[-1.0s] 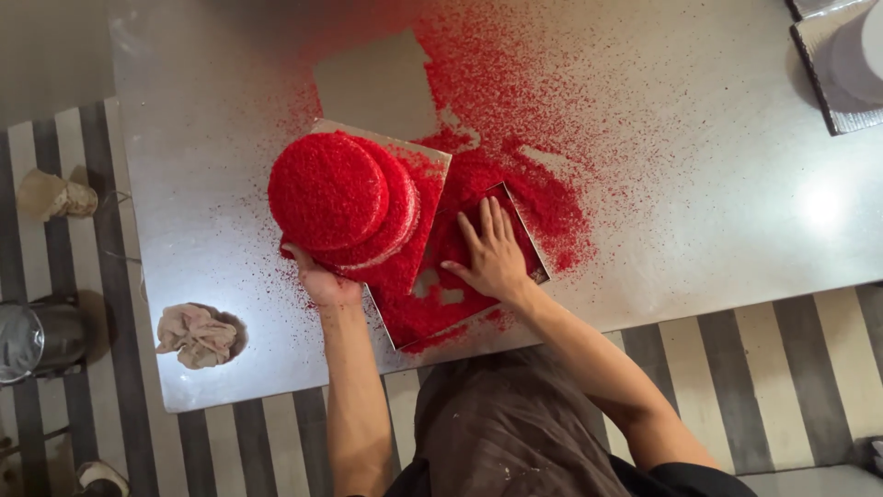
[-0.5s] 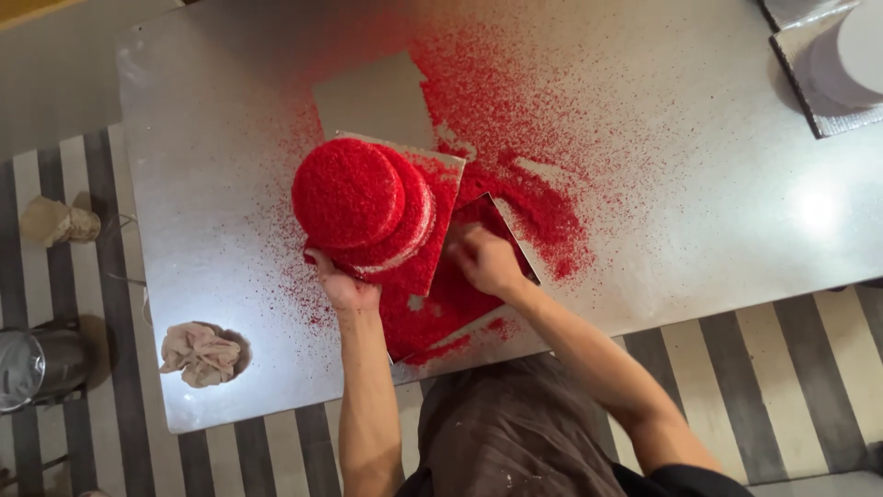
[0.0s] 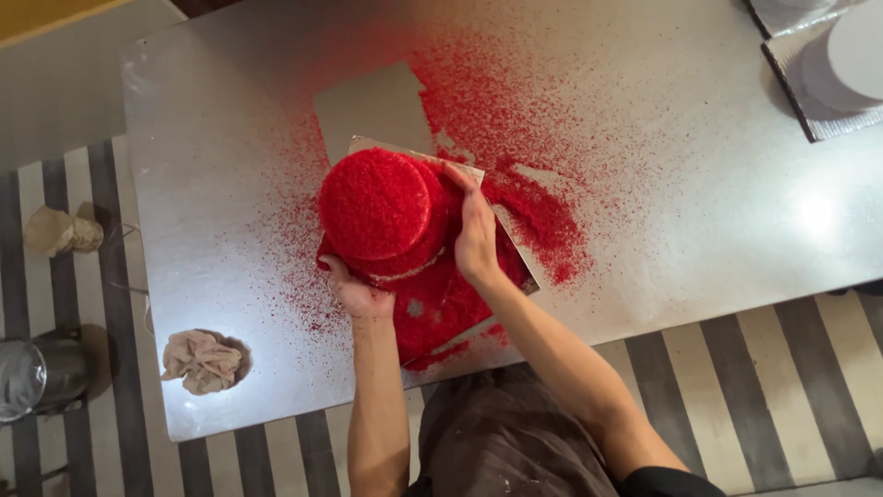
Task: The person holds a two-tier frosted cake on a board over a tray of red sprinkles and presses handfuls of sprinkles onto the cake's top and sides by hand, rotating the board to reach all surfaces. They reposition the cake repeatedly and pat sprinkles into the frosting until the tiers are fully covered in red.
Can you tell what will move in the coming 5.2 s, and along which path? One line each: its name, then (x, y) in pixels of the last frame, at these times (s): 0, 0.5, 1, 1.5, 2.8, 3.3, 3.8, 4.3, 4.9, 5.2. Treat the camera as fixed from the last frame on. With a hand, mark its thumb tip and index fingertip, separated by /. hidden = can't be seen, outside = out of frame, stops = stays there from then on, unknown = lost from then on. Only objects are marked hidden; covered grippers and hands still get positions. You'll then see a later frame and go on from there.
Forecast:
two-tier red cake on a silver board: (390, 213) (401, 196) (397, 196) (388, 194) (367, 213) (391, 214) (417, 196) (407, 216) (408, 211) (408, 220)
left hand: (321, 253)/(345, 220) (336, 242)/(359, 210) (326, 241)/(348, 208) (319, 243)/(341, 212) (309, 225)/(327, 200) (330, 234)/(347, 210) (349, 229)/(378, 195) (328, 227)/(362, 199) stops
right hand: (472, 190)/(447, 170) (491, 215)/(511, 165) (467, 221)/(468, 179) (483, 192)/(477, 173) (429, 282)/(419, 254) (488, 175)/(474, 183) (509, 202)/(510, 167) (500, 232)/(500, 199) (502, 233)/(497, 204) (507, 228)/(510, 206)

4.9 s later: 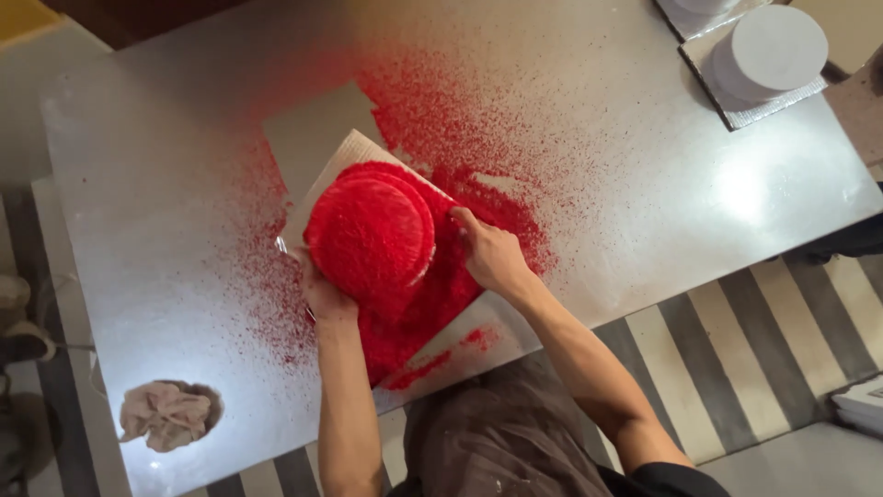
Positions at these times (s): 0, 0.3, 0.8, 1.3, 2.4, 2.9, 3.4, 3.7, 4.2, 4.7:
two-tier red cake on a silver board: (373, 232) (374, 240) (379, 238) (386, 237) (354, 250) (372, 234) (383, 214) (377, 230) (367, 239) (384, 234)
left hand: (295, 258)/(324, 229) (296, 255)/(322, 225) (297, 254)/(332, 222) (328, 258)/(340, 232) (294, 274)/(309, 248) (320, 271)/(334, 243) (327, 261)/(343, 233) (311, 264)/(331, 233) (304, 274)/(324, 244) (322, 262)/(340, 238)
right hand: (469, 241)/(460, 213) (473, 235)/(472, 213) (466, 238)/(464, 212) (466, 194)/(445, 199) (434, 259)/(430, 244) (439, 186)/(423, 176) (468, 222)/(498, 185) (475, 231)/(470, 209) (461, 238)/(451, 207) (479, 192)/(478, 179)

